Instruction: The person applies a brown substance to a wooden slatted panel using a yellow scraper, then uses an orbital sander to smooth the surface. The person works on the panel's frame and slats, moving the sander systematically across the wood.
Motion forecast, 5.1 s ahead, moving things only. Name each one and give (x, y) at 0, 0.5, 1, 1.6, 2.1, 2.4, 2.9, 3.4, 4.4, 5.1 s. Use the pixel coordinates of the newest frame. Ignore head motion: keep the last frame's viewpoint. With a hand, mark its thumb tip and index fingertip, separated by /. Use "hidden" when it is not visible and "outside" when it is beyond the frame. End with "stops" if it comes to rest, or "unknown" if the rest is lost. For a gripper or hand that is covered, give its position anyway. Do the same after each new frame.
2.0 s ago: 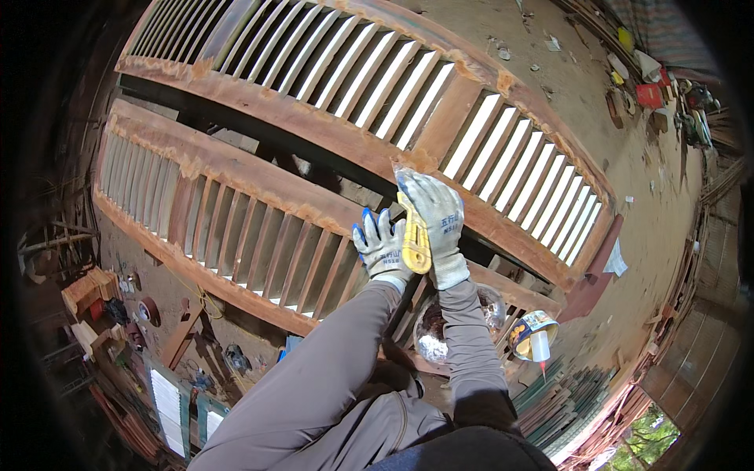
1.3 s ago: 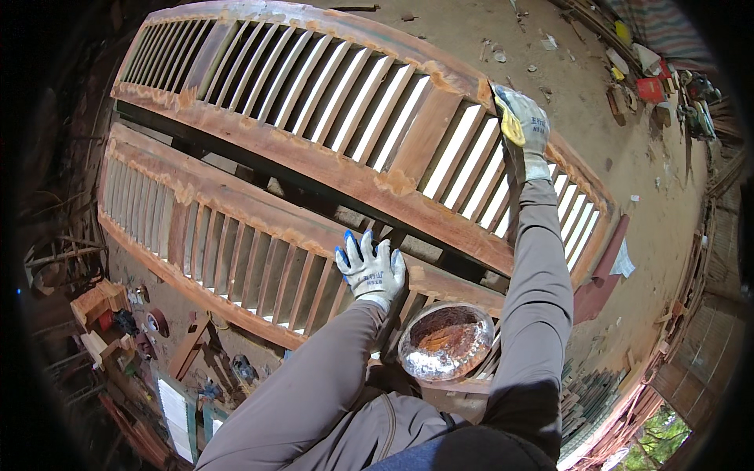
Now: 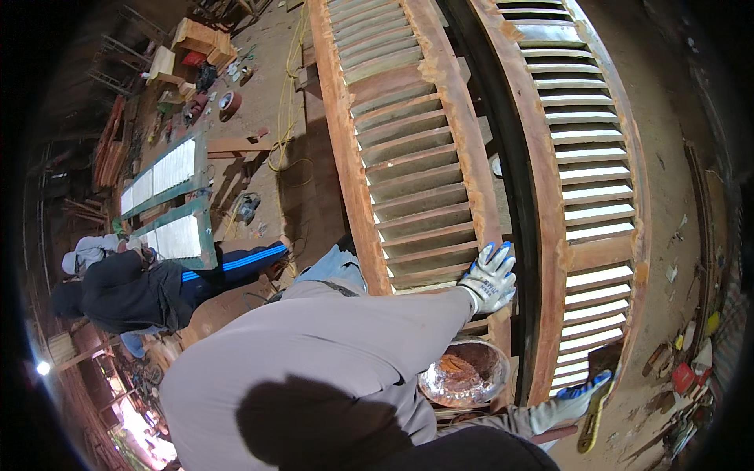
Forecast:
yellow-handled scraper: (598, 394) (460, 470) (394, 469) (446, 228) (431, 159) (428, 157) (437, 164) (437, 178) (447, 154) (415, 380)
left hand: (510, 294)/(511, 279) (496, 311)/(522, 288) (467, 197)/(483, 161) (408, 86)/(415, 65) (401, 87)/(409, 64) (400, 88)/(409, 64) (400, 87)/(408, 63) (400, 87)/(407, 63) (398, 86)/(406, 62) (428, 92)/(433, 69)
right hand: (592, 380)/(606, 376) (462, 452)/(479, 460) (398, 447)/(415, 458) (450, 204)/(467, 194) (447, 150)/(460, 132) (444, 148)/(457, 134) (452, 152)/(464, 141) (449, 161)/(462, 150) (465, 141)/(475, 129) (425, 359)/(441, 351)

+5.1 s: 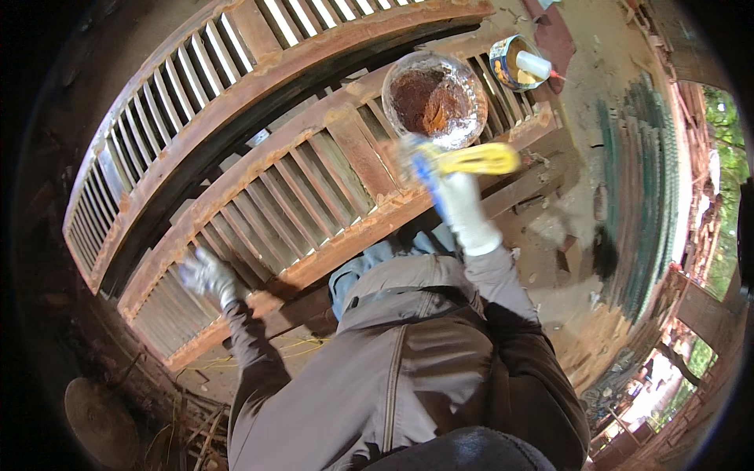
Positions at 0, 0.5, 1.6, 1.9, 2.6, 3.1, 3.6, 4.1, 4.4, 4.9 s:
yellow-handled scraper: (454, 161) (547, 139) (571, 183) (599, 192) (625, 158) (604, 111) (574, 81) (549, 74) stops
metal bowl of brown filler: (435, 101) (434, 102) (556, 165) (588, 178) (619, 150) (598, 102) (572, 74) (549, 68) stops
tin can with powder and glue bottle: (517, 62) (517, 62) (517, 62) (520, 61) (457, 70) (462, 82) (487, 24) (531, 42) (524, 56) (528, 53)
left hand: (199, 248)/(181, 252) (366, 100)/(368, 92) (539, 132)/(515, 127) (490, 67)/(470, 68) (414, 88)/(417, 99) (436, 115)/(421, 113) (458, 41)/(457, 47) (514, 48)/(509, 44) (510, 63)/(502, 60) (523, 79)/(514, 77)
right hand: (419, 161)/(409, 144) (527, 130)/(507, 122) (569, 185)/(559, 179) (600, 202)/(591, 191) (627, 170)/(619, 166) (605, 123)/(598, 121) (577, 94)/(569, 95) (551, 85)/(547, 86) (549, 84)/(545, 86) (554, 96)/(550, 102)

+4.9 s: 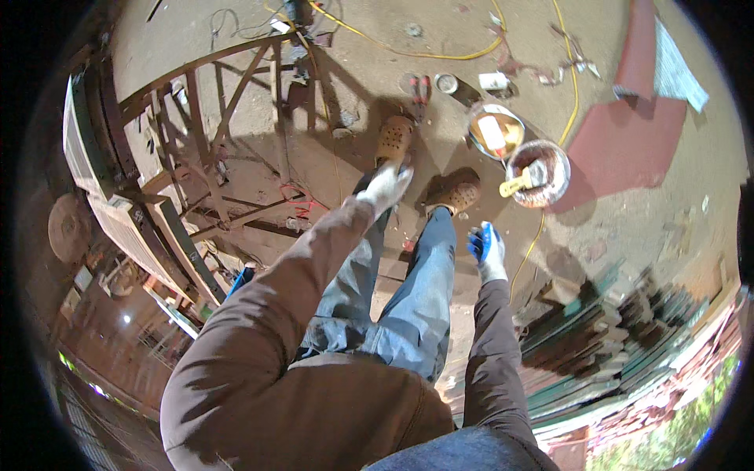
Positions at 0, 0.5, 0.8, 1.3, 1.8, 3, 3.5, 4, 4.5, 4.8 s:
tin can with powder and glue bottle: (496, 131) (484, 125) (430, 136) (428, 160) hidden hidden hidden hidden hidden hidden
brown wooden slatted shutter: (80, 141) (80, 141) (80, 141) (80, 141) (80, 141) (93, 151) (118, 195) (113, 217) (121, 191) (121, 191)
left hand: (409, 173)/(406, 159) (354, 237)/(355, 226) (358, 244)/(357, 234) (378, 230)/(372, 221) (177, 143)/(189, 141) (102, 162)/(104, 146) (170, 262)/(174, 247) (143, 343)/(153, 341) (114, 92)/(112, 130) (119, 96)/(117, 134)
right hand: (486, 223)/(483, 222) (484, 140)/(489, 139) (433, 152)/(436, 151) (445, 185)/(442, 192) (543, 169)/(539, 181) (68, 92)/(82, 91) (127, 219)/(143, 209) (80, 254)/(85, 233) unknown

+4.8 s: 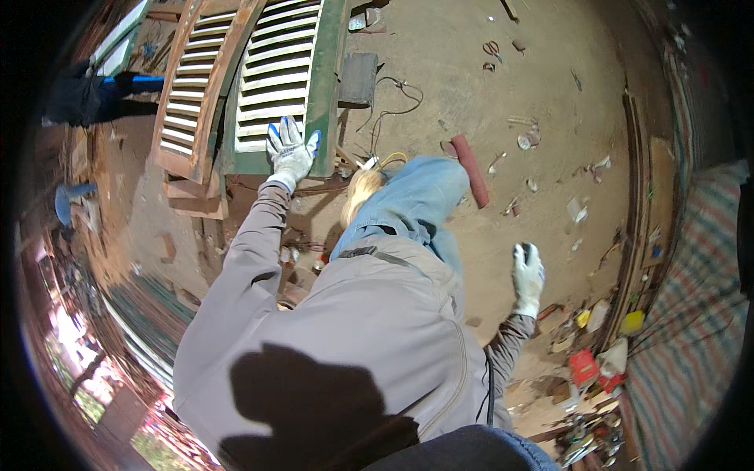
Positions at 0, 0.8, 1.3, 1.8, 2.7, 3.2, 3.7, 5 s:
brown wooden slatted shutter: (200, 65) (200, 65) (200, 65) (200, 65) outside outside outside outside
left hand: (316, 136)/(287, 117) (350, 51)/(316, 46) outside outside outside outside outside (501, 18)/(505, 21)
right hand: (517, 247)/(523, 246) (556, 58)/(558, 63) outside unknown

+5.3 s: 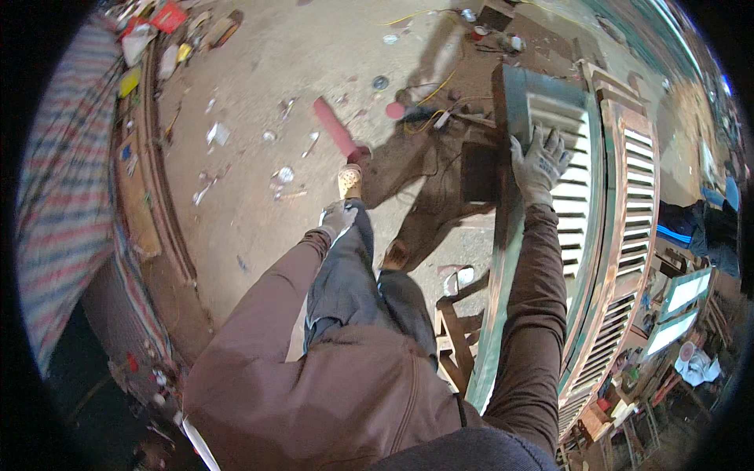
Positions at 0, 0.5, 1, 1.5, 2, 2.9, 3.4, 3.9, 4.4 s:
electric disc sander: (416, 114) (416, 114) (411, 109) (377, 193) (451, 314) (469, 342) (492, 308) (498, 174) (511, 174)
left hand: (355, 212)/(347, 207) (381, 150)/(387, 132) (392, 125)/(400, 118) (374, 209)/(396, 192) (488, 318)/(535, 291) (425, 376)/(441, 360) (436, 342)/(456, 326) (481, 168)/(472, 192) (522, 183)/(510, 199)
right hand: (513, 143)/(542, 127) (530, 144)/(552, 137) (538, 145)/(562, 145) (519, 137)/(538, 124) (466, 332)/(489, 295) (500, 322)/(523, 335) (530, 299)/(531, 304) (502, 156)/(517, 197) (507, 180)/(511, 206)

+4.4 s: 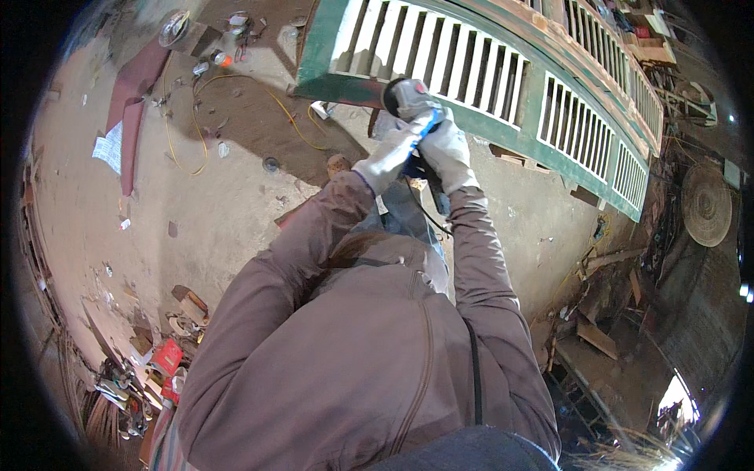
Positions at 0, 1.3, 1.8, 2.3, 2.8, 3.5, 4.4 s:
electric disc sander: (418, 124) (487, 145) (550, 188) (465, 136) (527, 170) (392, 113) (472, 143)
left hand: (431, 117)/(439, 122) (499, 144)/(496, 146) (569, 182)/(553, 189) (478, 136)/(479, 138) (543, 167)/(536, 174) (407, 105)/(416, 106) (489, 135)/(487, 139)
right hand: (421, 121)/(443, 115) (477, 144)/(493, 141) (544, 182)/(544, 178) (457, 138)/(474, 136) (515, 166)/(518, 157) (391, 115)/(406, 104) (464, 135)/(464, 126)

